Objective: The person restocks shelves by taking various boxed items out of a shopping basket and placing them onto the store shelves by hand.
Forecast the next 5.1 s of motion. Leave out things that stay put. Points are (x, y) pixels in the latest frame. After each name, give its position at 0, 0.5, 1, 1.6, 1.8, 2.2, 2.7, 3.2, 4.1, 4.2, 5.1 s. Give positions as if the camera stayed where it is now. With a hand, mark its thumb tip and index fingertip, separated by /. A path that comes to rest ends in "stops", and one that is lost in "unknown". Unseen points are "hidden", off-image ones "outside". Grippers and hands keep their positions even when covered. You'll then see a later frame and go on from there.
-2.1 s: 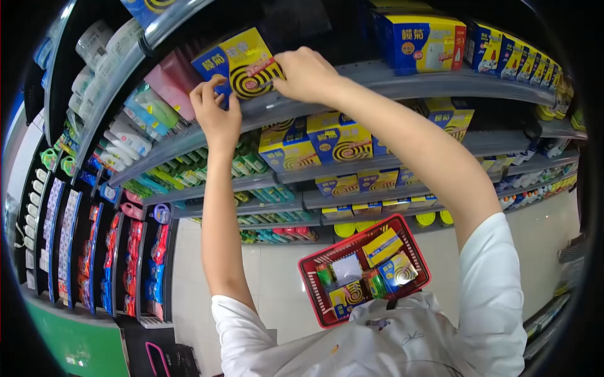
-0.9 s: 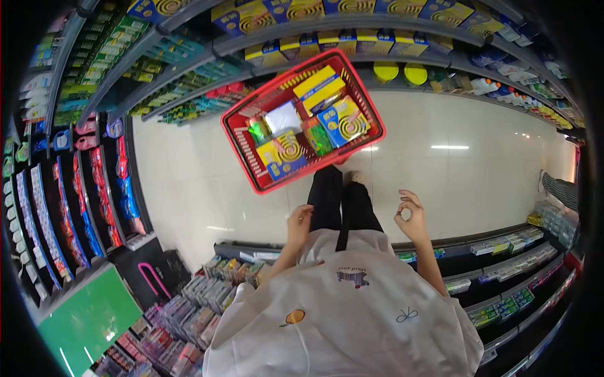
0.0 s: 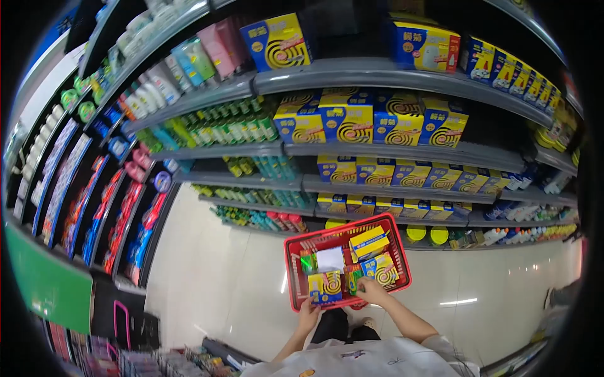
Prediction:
blue and yellow mosquito coil box: (325, 287) (324, 287) (318, 280) (390, 231) (455, 197) (501, 35) (413, 4) (328, 9) (342, 32) (341, 33) hidden
left hand: (318, 307)/(313, 297) (320, 299)/(305, 281) (321, 295)/(304, 277) (385, 275)/(357, 250) (447, 230)/(430, 192) (491, 54)/outside (391, 30)/outside (301, 29)/(289, 21) (326, 61)/(309, 33) (327, 64)/(311, 36) (311, 310)/(313, 307)
right hand: (357, 293)/(360, 289) (323, 291)/(328, 270) (321, 288)/(326, 266) (405, 256)/(400, 238) (463, 232)/(468, 201) (522, 82)/(508, 64) (453, 41)/(446, 23) (363, 36)/(368, 23) (351, 74)/(379, 37) (351, 76)/(376, 38) (385, 331)/(388, 325)

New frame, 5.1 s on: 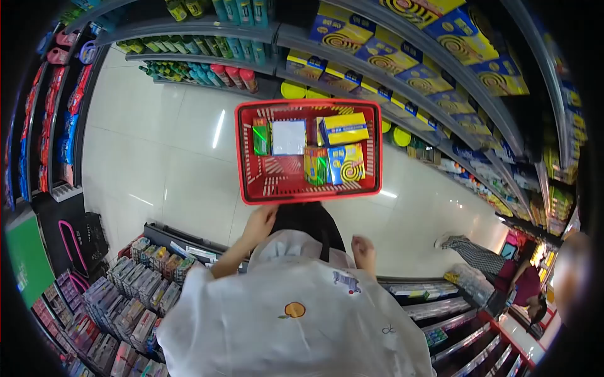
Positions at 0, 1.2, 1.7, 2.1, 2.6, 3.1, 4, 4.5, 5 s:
left hand: (273, 213)/(275, 207) (185, 198)/(192, 190) (181, 123)/(189, 117) unknown
right hand: (353, 245)/(357, 238) (259, 214)/(264, 207) (219, 167)/(229, 157) unknown

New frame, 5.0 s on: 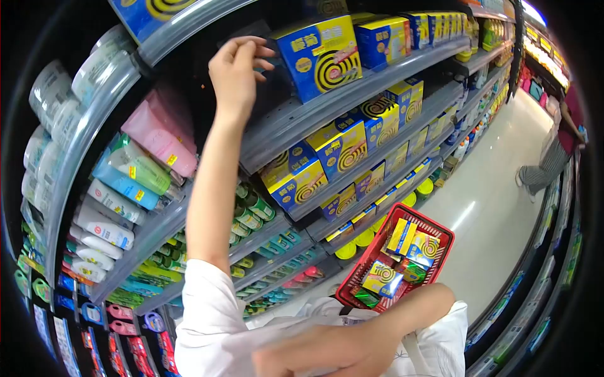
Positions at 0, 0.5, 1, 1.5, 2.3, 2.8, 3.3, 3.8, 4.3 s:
light blue coil tray box: (245, 50) (245, 50) (250, 53) (231, 73) (209, 90) (337, 212) (378, 302) (426, 255) (423, 251)
left hand: (250, 41)/(263, 42) (229, 56)/(222, 52) (234, 59)/(234, 62) (223, 79)/(220, 80) (205, 126)/(166, 117) (303, 251)/(277, 225) (364, 299)/(364, 283) (416, 260)/(413, 244) (384, 299)/(386, 294)
right hand: outside (306, 336)/(304, 322) (309, 156)/(311, 135) (228, 76)/(265, 55) (214, 91)/(228, 90) (367, 235)/(378, 200) (389, 321)/(396, 307) (430, 269)/(443, 262) (402, 306)/(402, 301)

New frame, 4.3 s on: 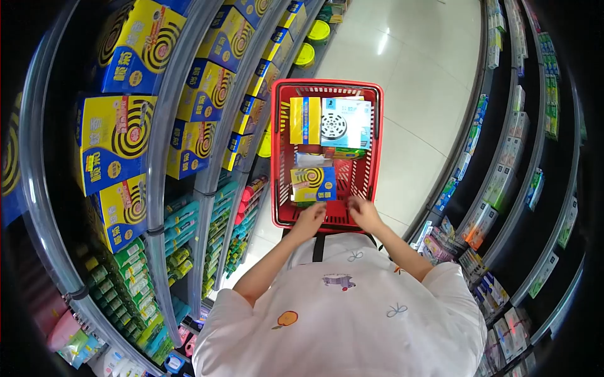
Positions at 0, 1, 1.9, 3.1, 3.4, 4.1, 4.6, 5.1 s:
blue and yellow mosquito coil box: (313, 184) (313, 184) (313, 184) (313, 184) (313, 184) (314, 183) (323, 188) (266, 134)
left hand: (324, 214)/(324, 203) (276, 239)/(277, 230) unknown
right hand: (352, 209)/(350, 200) (291, 242)/(291, 231) unknown

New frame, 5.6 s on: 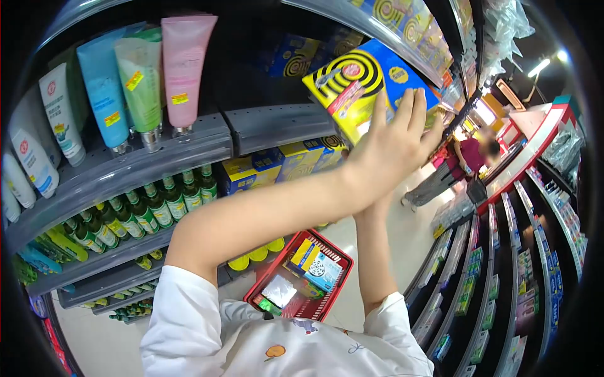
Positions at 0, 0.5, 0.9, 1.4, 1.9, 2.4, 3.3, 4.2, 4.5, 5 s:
blue and yellow mosquito coil box: (371, 92) (327, 85) (301, 83) (314, 75) (318, 75) (330, 86) stops
small green and yellow box: (269, 305) (269, 305) (269, 305) (269, 305) (269, 305) (269, 305) (269, 305) (271, 309) (281, 306) (288, 311)
left hand: (410, 142)/(432, 114) (371, 118)/(385, 106) (336, 71)/(340, 45) (319, 104)/(309, 71) (329, 117)/(327, 88) (282, 311)/(278, 308) (266, 308)/(261, 304) (270, 305)/(258, 294) (277, 302)/(271, 298) (277, 316)/(273, 306)
right hand: (372, 152)/(376, 140) (347, 136)/(334, 128) (331, 120)/(345, 122) (319, 112)/(337, 90) (332, 127)/(346, 106) (305, 298)/(305, 297) (290, 321)/(294, 319) (278, 312)/(275, 314) (290, 312)/(290, 310) (301, 315)/(301, 308)

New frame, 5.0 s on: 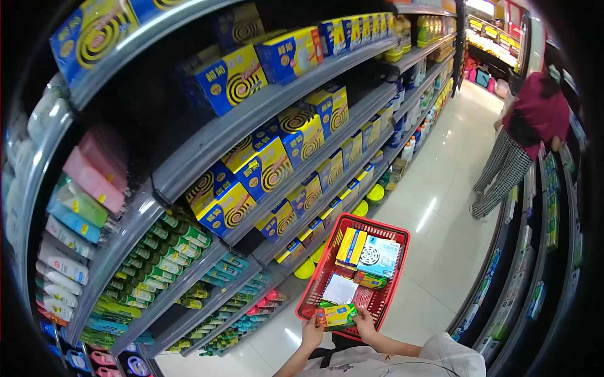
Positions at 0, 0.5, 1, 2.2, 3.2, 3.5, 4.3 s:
small green and yellow box: (337, 316) (351, 362) (409, 330) (469, 160) (396, 74) (386, 69) (387, 67)
left hand: (323, 325)/(319, 314) (341, 372)/(334, 365) (399, 343)/(394, 334) (463, 175)/(455, 166) (400, 90)/(386, 82) (388, 80)/(377, 70) (388, 72)/(377, 62)
right hand: (352, 317)/(354, 308) (367, 360)/(370, 348) (424, 330)/(427, 315) (482, 163)/(481, 151) (412, 82)/(405, 70) (402, 83)/(395, 69) (400, 90)/(394, 76)

